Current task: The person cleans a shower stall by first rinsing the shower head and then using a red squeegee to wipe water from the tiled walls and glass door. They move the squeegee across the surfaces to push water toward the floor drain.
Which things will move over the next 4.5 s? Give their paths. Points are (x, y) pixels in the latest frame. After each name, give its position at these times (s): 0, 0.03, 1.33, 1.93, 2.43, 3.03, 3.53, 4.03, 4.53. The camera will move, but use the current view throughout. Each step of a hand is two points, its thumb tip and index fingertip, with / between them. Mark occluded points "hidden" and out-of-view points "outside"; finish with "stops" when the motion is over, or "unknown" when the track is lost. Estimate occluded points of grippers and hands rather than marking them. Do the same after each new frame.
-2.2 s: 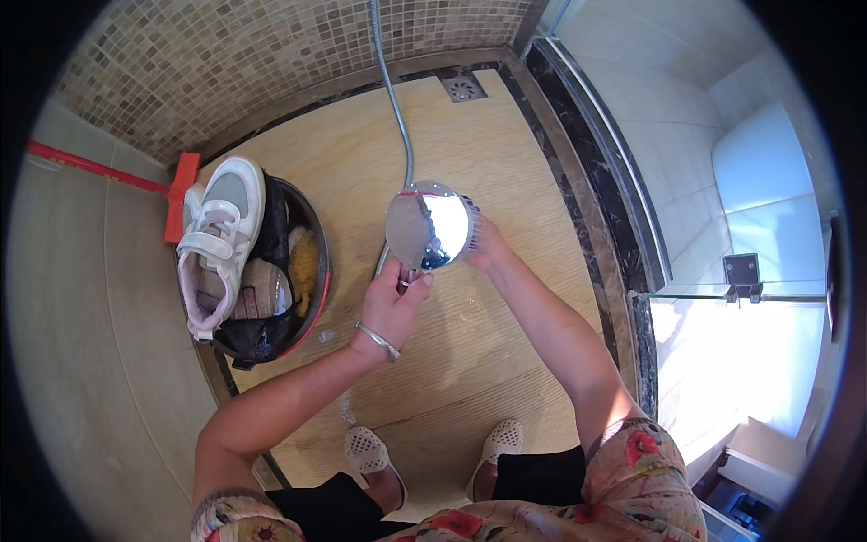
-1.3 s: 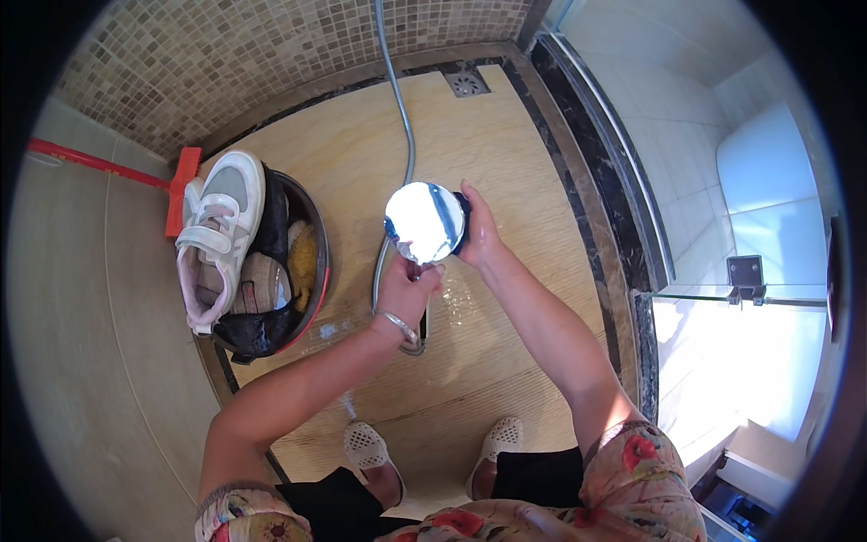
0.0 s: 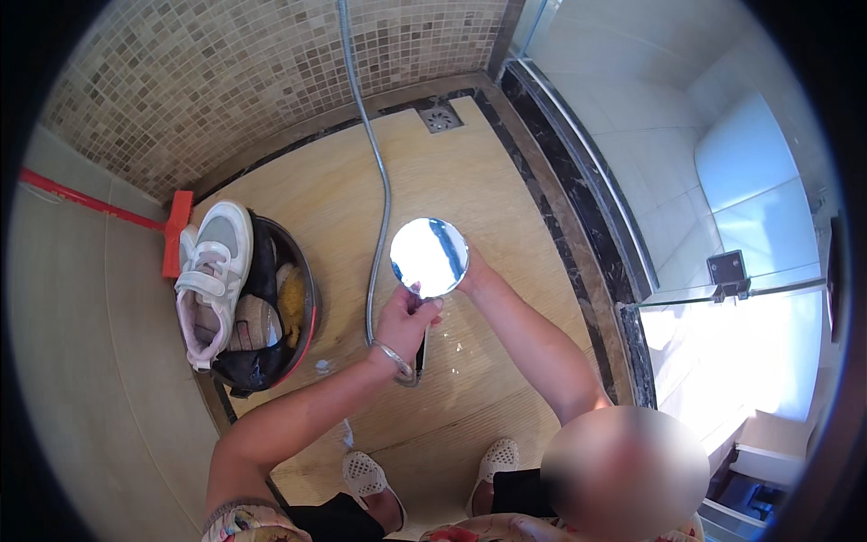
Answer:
chrome handheld shower head: (429, 256) (427, 255) (430, 258) (431, 252) (407, 238) (418, 246) (472, 261) (542, 332) (595, 428)
blue scrub brush: hidden hidden hidden hidden (444, 294) (437, 309) (462, 328) (500, 391) (556, 471)
red basin filled with shoes: (247, 301) (247, 301) (247, 301) (247, 301) (247, 301) (247, 301) (254, 304) (289, 317) (402, 358)
left hand: (436, 302)/(428, 291) (436, 300)/(428, 290) (438, 304)/(429, 296) (438, 298)/(431, 287) (422, 281)/(415, 277) (408, 305)/(390, 289) (287, 355)/(302, 349) (283, 380)/(281, 380) (348, 429)/(346, 415)
right hand: (440, 222)/(415, 227) (439, 224)/(416, 227) (438, 234)/(419, 233) (434, 238)/(417, 238) (431, 261)/(425, 273) (414, 320)/(420, 305) (434, 336)/(448, 322) (482, 375)/(492, 376) (548, 455)/(559, 443)

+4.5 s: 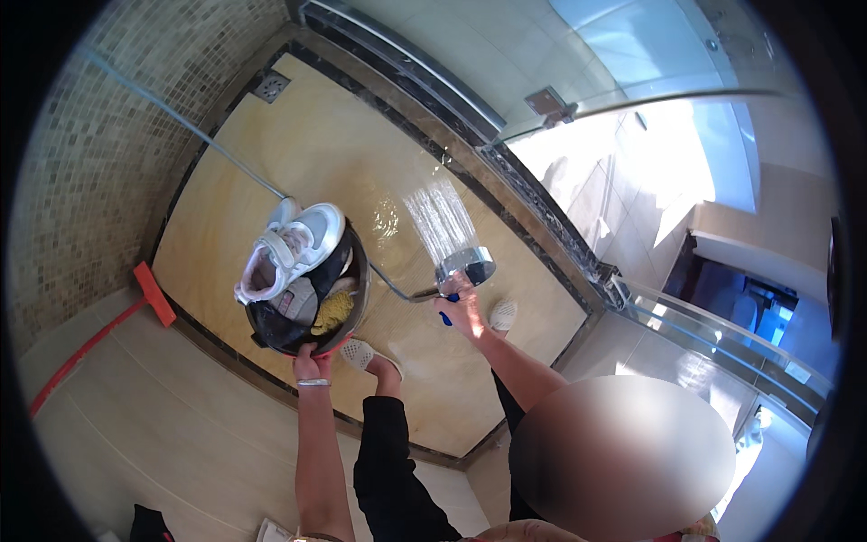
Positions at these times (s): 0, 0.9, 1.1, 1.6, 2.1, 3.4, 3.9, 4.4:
chrome handheld shower head: (465, 268) (503, 284) (509, 287) (518, 276) (514, 235) (421, 211) (426, 215) (362, 249)
blue scrub brush: (447, 310) (497, 315) (498, 317) (507, 305) (503, 274) (581, 221) (612, 153) (612, 157)
red basin filled with shoes: (308, 285) (582, 214) (611, 193) (592, 166) stops
left hand: (311, 343)/(307, 334) (516, 245)/(517, 232) (552, 211)/(551, 207) (554, 172)/(552, 174) (472, 254)/(469, 240) (433, 246)/(427, 250) (443, 250)/(439, 253) (396, 276)/(391, 287)
right hand: (434, 301)/(441, 289) (486, 303)/(484, 293) (485, 306)/(484, 296) (496, 295)/(492, 290) (484, 267)/(485, 262) (567, 214)/(569, 212) (606, 165)/(625, 148) (424, 298)/(410, 267)

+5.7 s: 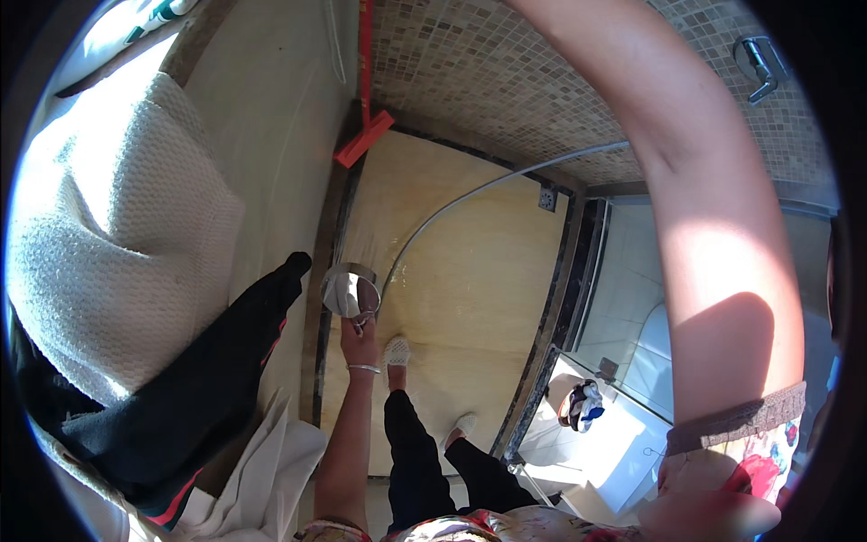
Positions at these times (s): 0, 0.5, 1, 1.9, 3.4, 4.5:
chrome handheld shower head: (351, 291) (356, 273) (332, 260) (443, 268) (527, 321) (522, 304)
red long-handled squeegee: (366, 61) (356, 32) (448, 36) (525, 363) (544, 301) (521, 320)
left hand: (370, 317)/(358, 305) (378, 308)/(367, 299) (366, 286)/(357, 283) (441, 302)/(440, 295) (520, 344)/(519, 341) (515, 331)/(510, 325)
right hand: outside outside outside (530, 470)/(526, 476) (549, 342)/(553, 339) (519, 378)/(524, 375)

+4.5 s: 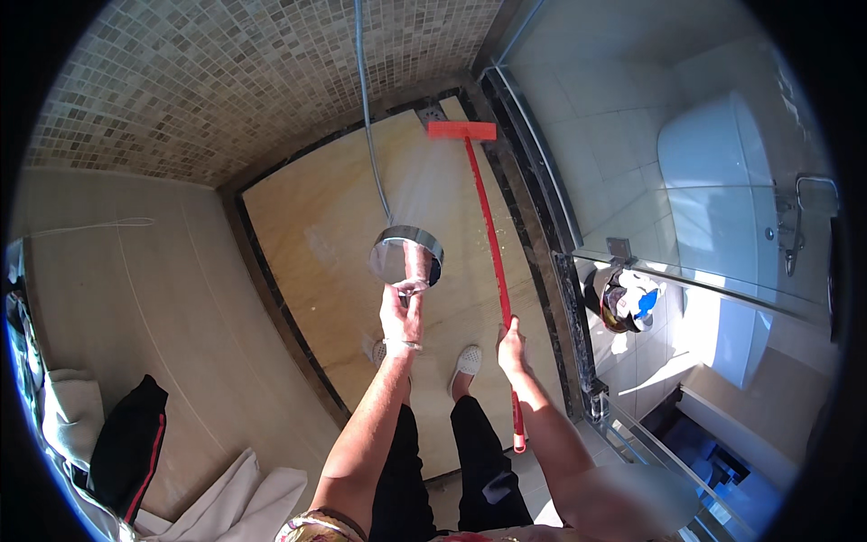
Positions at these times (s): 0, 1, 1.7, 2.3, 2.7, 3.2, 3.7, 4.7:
chrome handheld shower head: (406, 257) (435, 245) (478, 278) (377, 260) (364, 305) (343, 368) (331, 413) (301, 489)
red long-handled squeegee: (494, 251) (481, 243) (445, 243) (458, 241) (457, 268) (469, 361) (441, 382) (394, 430)
left hand: (416, 292)/(407, 288) (442, 284)/(431, 285) (464, 320)/(455, 306) (404, 315)/(394, 312) (400, 346)/(402, 348) (406, 395)/(401, 401) (393, 421)/(389, 427) (356, 484)/(351, 486)
right hand: (501, 325)/(511, 316) (485, 304)/(492, 299) (460, 356)/(455, 344) (482, 326)/(476, 313) (472, 332)/(465, 333) (503, 454)/(507, 424) (491, 450)/(486, 422) (463, 471)/(454, 449)

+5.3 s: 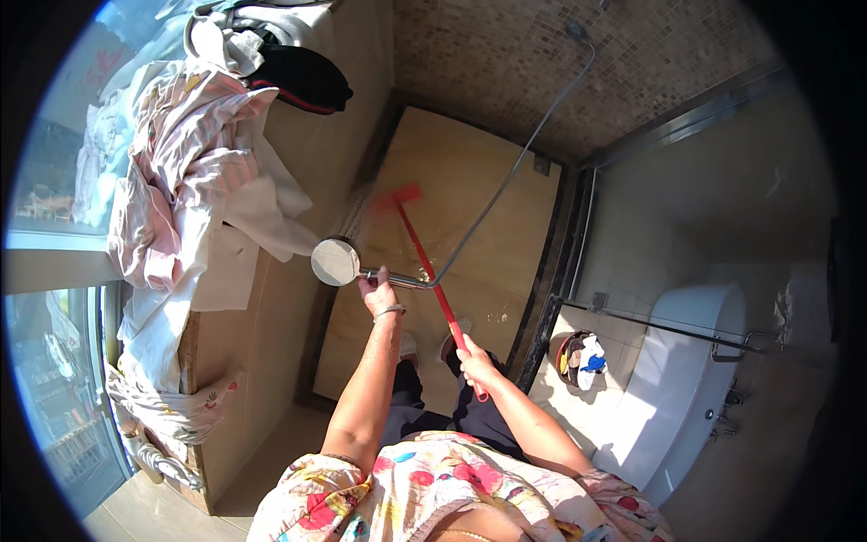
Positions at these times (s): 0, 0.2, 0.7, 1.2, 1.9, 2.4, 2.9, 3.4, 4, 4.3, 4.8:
chrome handheld shower head: (335, 262) (340, 276) (373, 357) (382, 397) (386, 423) (387, 432) (413, 432) (488, 434) (469, 453) (462, 444) (459, 440)
red long-handled squeegee: (432, 278) (428, 258) (409, 320) (406, 374) (419, 409) (421, 430) (444, 431) (477, 433) (489, 432) (476, 418) (473, 400)
left hand: (382, 268)/(374, 269) (388, 274)/(380, 278) (406, 331)/(405, 338) (410, 371)/(413, 378) (414, 399)/(412, 402) (415, 411)/(414, 414) (445, 413)/(442, 415) (518, 418)/(513, 419) (492, 431)/(489, 433) (486, 421)/(482, 423) (486, 416)/(479, 419)
right hand: (460, 353)/(465, 336) (454, 322)/(457, 307) (484, 356)/(474, 336) (470, 368)/(452, 356) (462, 408)/(447, 394) (454, 428)/(446, 424) (480, 427)/(469, 424) (548, 428)/(534, 419) (559, 436)/(548, 426) (529, 423)/(518, 415) (521, 411)/(512, 403)

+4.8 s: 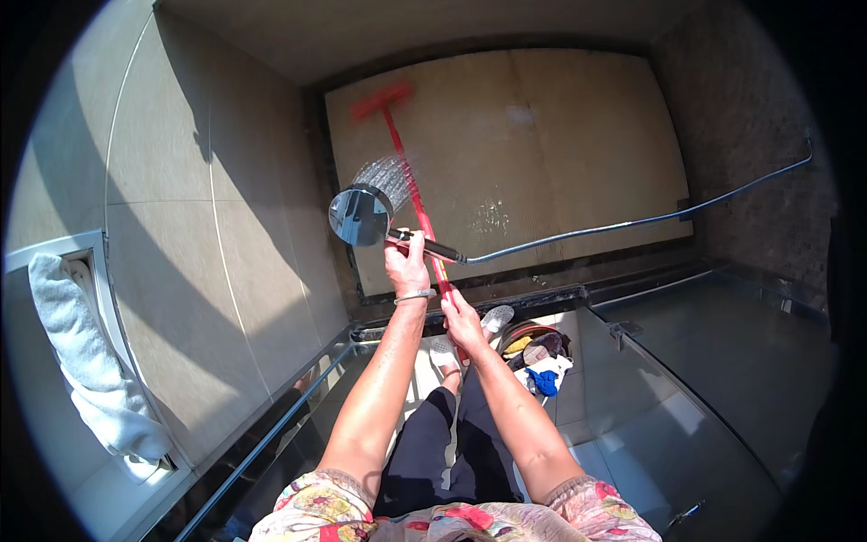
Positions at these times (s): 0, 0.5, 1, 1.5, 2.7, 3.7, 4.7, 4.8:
chrome handheld shower head: (360, 215) (350, 209) (363, 265) (373, 272) (406, 305) (313, 303) (431, 286) (436, 288)
red long-handled squeegee: (424, 221) (440, 215) (430, 240) (426, 256) (428, 303) (452, 366) (444, 321) (444, 313)
left hand: (417, 233)/(408, 230) (410, 225)/(398, 222) (417, 276)/(407, 275) (429, 285)/(422, 284) (459, 327)/(448, 328) (379, 317)/(369, 311) (448, 326)/(460, 324) (447, 322)/(458, 323)
right hand: (445, 303)/(448, 286) (453, 299)/(457, 279) (439, 320)/(445, 302) (442, 332)/(442, 316) (464, 393)/(457, 366) (491, 436)/(487, 422) (474, 352)/(485, 340) (473, 350)/(484, 337)

